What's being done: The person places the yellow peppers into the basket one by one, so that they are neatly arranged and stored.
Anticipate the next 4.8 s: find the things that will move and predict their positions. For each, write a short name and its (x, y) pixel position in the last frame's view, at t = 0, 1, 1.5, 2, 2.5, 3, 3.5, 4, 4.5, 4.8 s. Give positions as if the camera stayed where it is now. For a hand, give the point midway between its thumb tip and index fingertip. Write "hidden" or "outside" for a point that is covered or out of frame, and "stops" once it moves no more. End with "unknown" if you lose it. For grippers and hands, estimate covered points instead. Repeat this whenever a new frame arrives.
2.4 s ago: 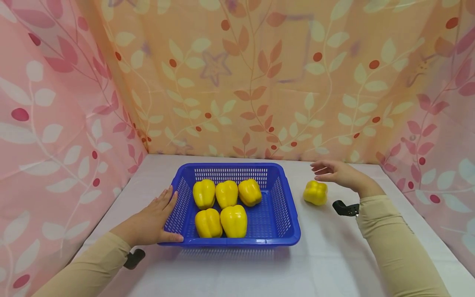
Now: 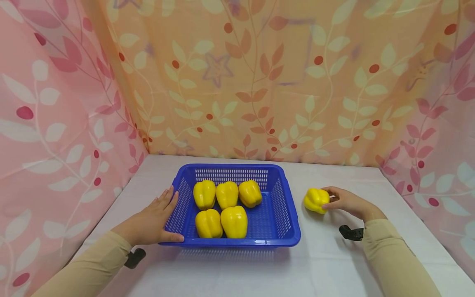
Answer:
yellow bell pepper: (316, 200) (315, 189) (310, 182) (291, 182) (276, 188) (267, 192) (260, 199) (255, 203) (255, 206) (254, 209)
right hand: (321, 200) (319, 188) (314, 180) (296, 182) (279, 187) (269, 191) (262, 197) (256, 201) (256, 205) (255, 207)

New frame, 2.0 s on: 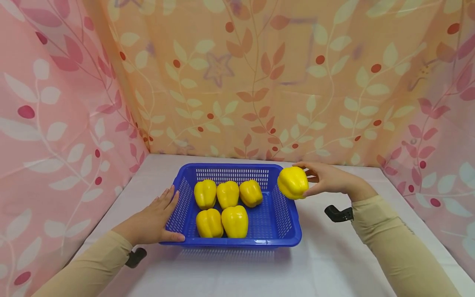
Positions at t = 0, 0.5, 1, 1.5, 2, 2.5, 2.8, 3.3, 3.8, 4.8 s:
yellow bell pepper: (292, 182) (277, 188) (268, 192) (261, 199) (256, 203) (256, 206) (255, 209) (255, 214) (255, 220) (255, 225)
right hand: (297, 182) (280, 186) (270, 191) (263, 197) (257, 201) (256, 205) (256, 207) (255, 213) (255, 217) (259, 219)

